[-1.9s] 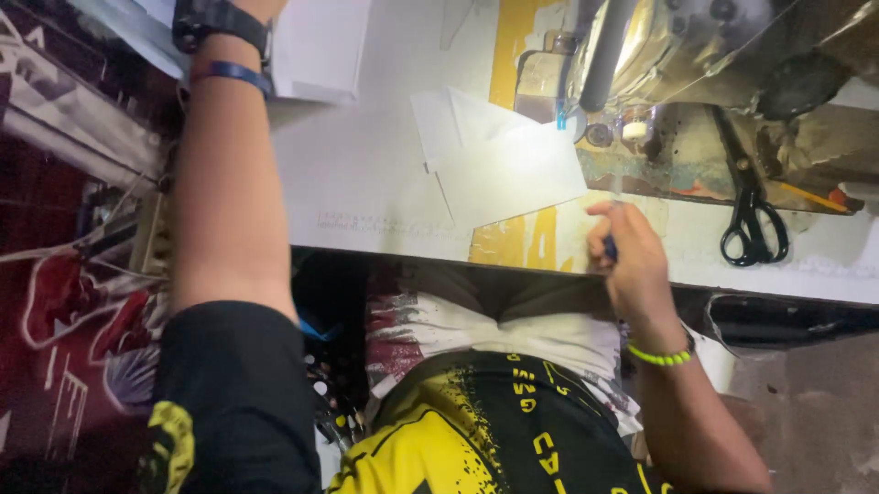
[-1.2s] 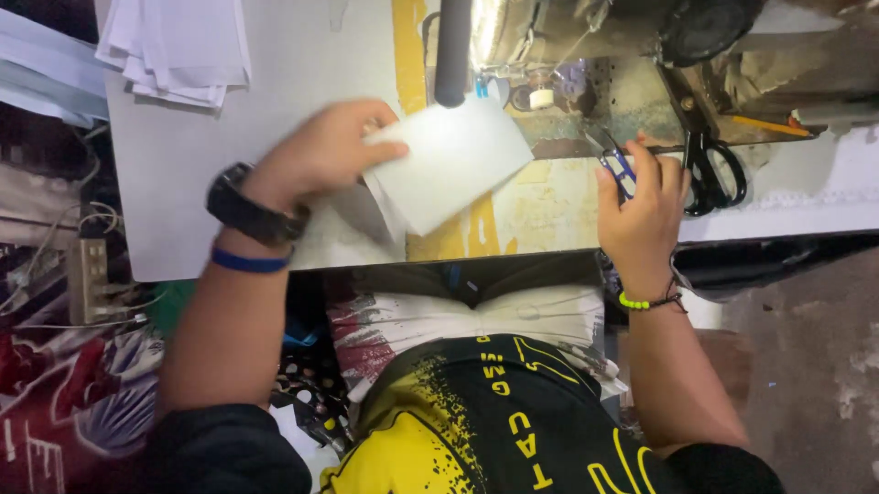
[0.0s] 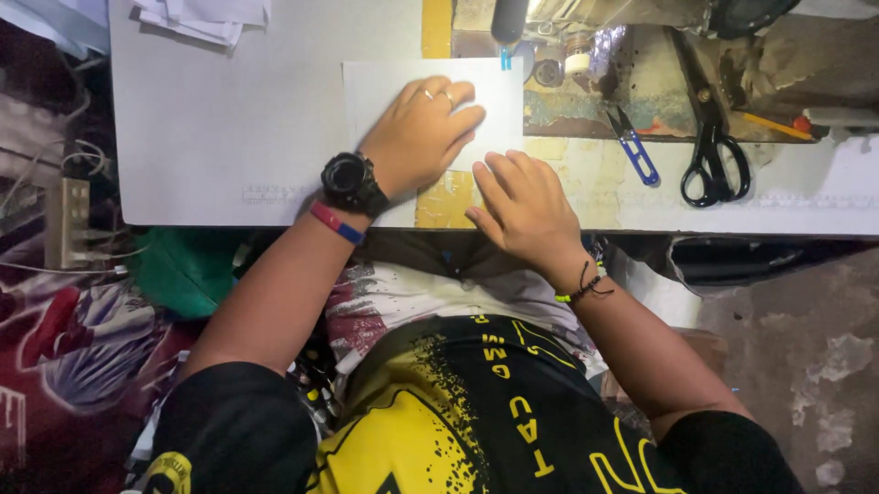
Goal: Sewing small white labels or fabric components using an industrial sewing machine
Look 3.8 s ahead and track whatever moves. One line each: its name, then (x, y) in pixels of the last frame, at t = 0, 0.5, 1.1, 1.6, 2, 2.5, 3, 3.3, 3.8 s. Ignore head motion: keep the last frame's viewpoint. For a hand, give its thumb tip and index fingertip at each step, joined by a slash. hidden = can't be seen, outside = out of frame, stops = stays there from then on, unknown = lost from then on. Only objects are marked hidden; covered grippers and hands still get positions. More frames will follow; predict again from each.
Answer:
white fabric piece: (431, 117) (433, 114) (432, 107) (432, 105) (432, 106) (433, 103) (432, 103) (431, 102) (426, 86)
left hand: (470, 131)/(469, 118) (455, 173)/(450, 161) (452, 156)/(445, 154) (454, 146)/(460, 137) (467, 153)/(481, 145) (484, 143)/(487, 142) (481, 143)/(490, 137) (481, 145)/(491, 137) (469, 134)/(486, 126)
right hand: (468, 208)/(479, 167) (487, 192)/(490, 164) (512, 156)/(509, 155) (509, 132)/(509, 133) (528, 126)/(525, 124) (512, 166)/(512, 148) (504, 172)/(507, 148) (503, 174)/(505, 148) (496, 163)/(503, 140)

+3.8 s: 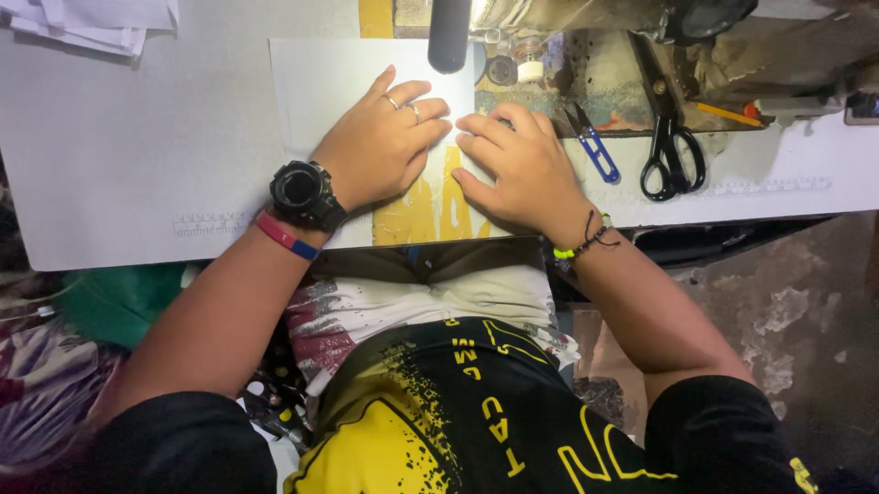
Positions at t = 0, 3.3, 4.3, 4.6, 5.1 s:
white fabric piece: (372, 93) (359, 17) (417, 130) stops
left hand: (424, 142)/(442, 131) (421, 52)/(449, 41) (431, 173)/(425, 103) (438, 179)/(439, 110) (449, 194)/(453, 121)
right hand: (455, 172)/(461, 146) outside (455, 204)/(483, 197) (477, 199)/(491, 205) (480, 211)/(494, 199)

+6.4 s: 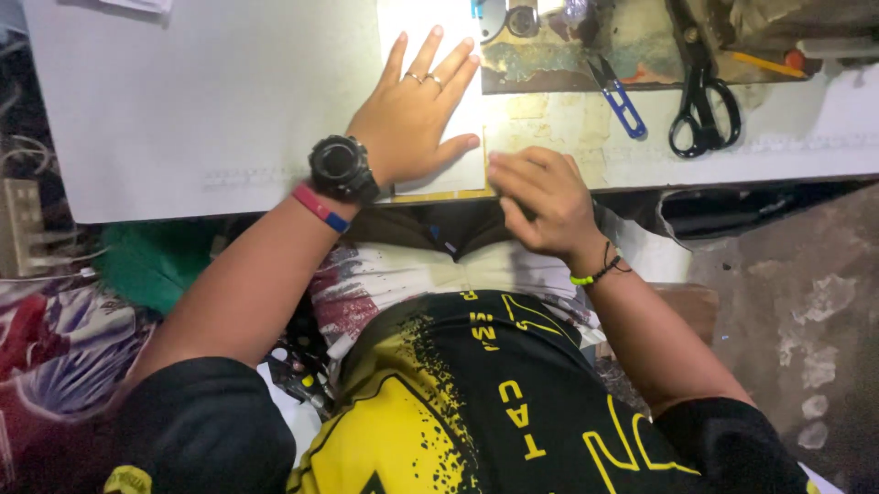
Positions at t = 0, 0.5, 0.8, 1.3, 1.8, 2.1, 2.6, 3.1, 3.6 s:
white fabric piece: (433, 93) (432, 91) (431, 91) (429, 93) (431, 83) (429, 58) (427, 8) (426, 21) (426, 19)
left hand: (482, 141)/(477, 59) (470, 151)/(492, 98) (471, 155)/(460, 98) (471, 156)/(463, 90) (471, 149)/(461, 87) (467, 124)/(463, 58) (471, 89)/(467, 84) (457, 121)/(473, 106) (452, 130)/(466, 115)
right hand: (505, 195)/(489, 173) (491, 201)/(478, 178) (492, 201)/(478, 177) (495, 196)/(479, 176) (494, 185)/(477, 165) (493, 158)/(478, 147) (489, 133)/(477, 112) (497, 125)/(482, 117) (493, 126)/(477, 110)

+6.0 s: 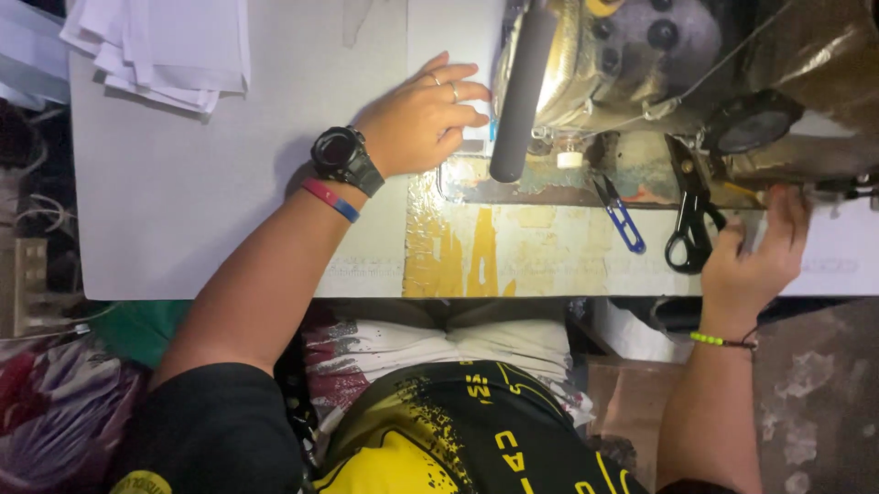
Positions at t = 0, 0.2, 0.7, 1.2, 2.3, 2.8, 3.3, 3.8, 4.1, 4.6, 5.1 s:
white fabric piece: (450, 62) (456, 56) (453, 57) (416, 133) (419, 172) (416, 163) (414, 127) (415, 92) (412, 84) (408, 72) (409, 85)
left hand: (455, 119)/(481, 130) (457, 122)/(481, 131) (455, 125)/(481, 135) (449, 154)/(444, 111) (476, 174)/(487, 155) (471, 165)/(488, 146) (467, 126)/(487, 106) (475, 91)/(489, 73) (472, 86)/(489, 65) (474, 78)/(476, 68) (228, 374)/(226, 364)

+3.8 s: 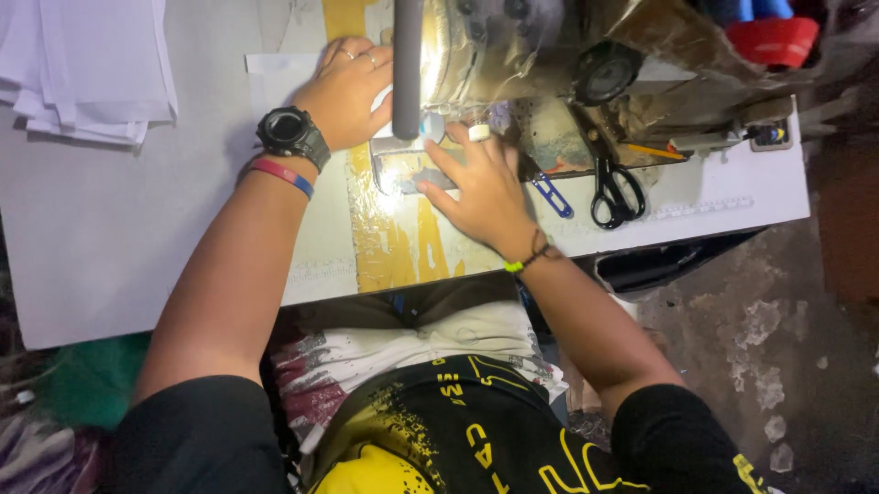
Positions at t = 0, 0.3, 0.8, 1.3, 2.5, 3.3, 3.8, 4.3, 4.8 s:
white fabric piece: hidden hidden hidden hidden outside outside (247, 307) (366, 289) (443, 327)
left hand: (394, 91)/(403, 74) (391, 88)/(404, 68) (393, 81)/(393, 73) (192, 405)/(189, 396) outside outside (194, 361)/(194, 362) (258, 314)/(162, 276) (419, 300)/(403, 281)
right hand: (430, 180)/(435, 143) (648, 161)/(672, 137) (650, 175)/(692, 144) (534, 249)/(539, 233) (413, 248)/(406, 247) (409, 260)/(404, 253) (349, 362)/(343, 290) (420, 299)/(426, 282) (477, 303)/(474, 279)

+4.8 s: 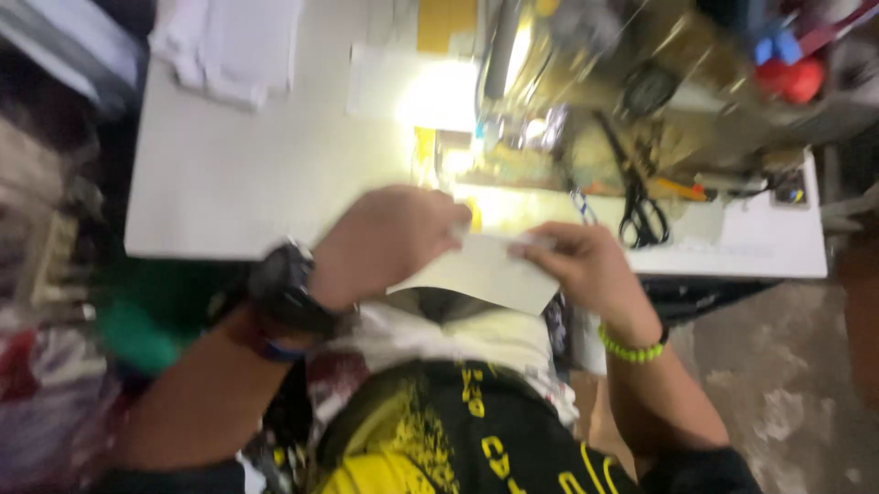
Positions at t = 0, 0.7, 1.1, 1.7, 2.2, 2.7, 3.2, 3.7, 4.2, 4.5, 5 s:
white fabric piece: (481, 272) (396, 279) (440, 216) (441, 208) (442, 206) (442, 211) (441, 210) (444, 211) stops
left hand: (466, 242)/(454, 228) (389, 221)/(388, 211) (441, 158)/(440, 140) (405, 198)/(396, 155) (423, 181)/(435, 154) (463, 203)/(466, 157) (408, 198)/(403, 154) (405, 204)/(399, 156) (402, 210)/(398, 162) (402, 209)/(404, 158) (474, 216)/(469, 171)
right hand: (513, 255)/(513, 237) (445, 285)/(448, 268) (452, 238)/(458, 204) (457, 235)/(465, 192) (456, 234)/(465, 193) (460, 238)/(469, 193) (455, 244)/(464, 190) (462, 260)/(462, 195) (461, 256)/(472, 184) stops

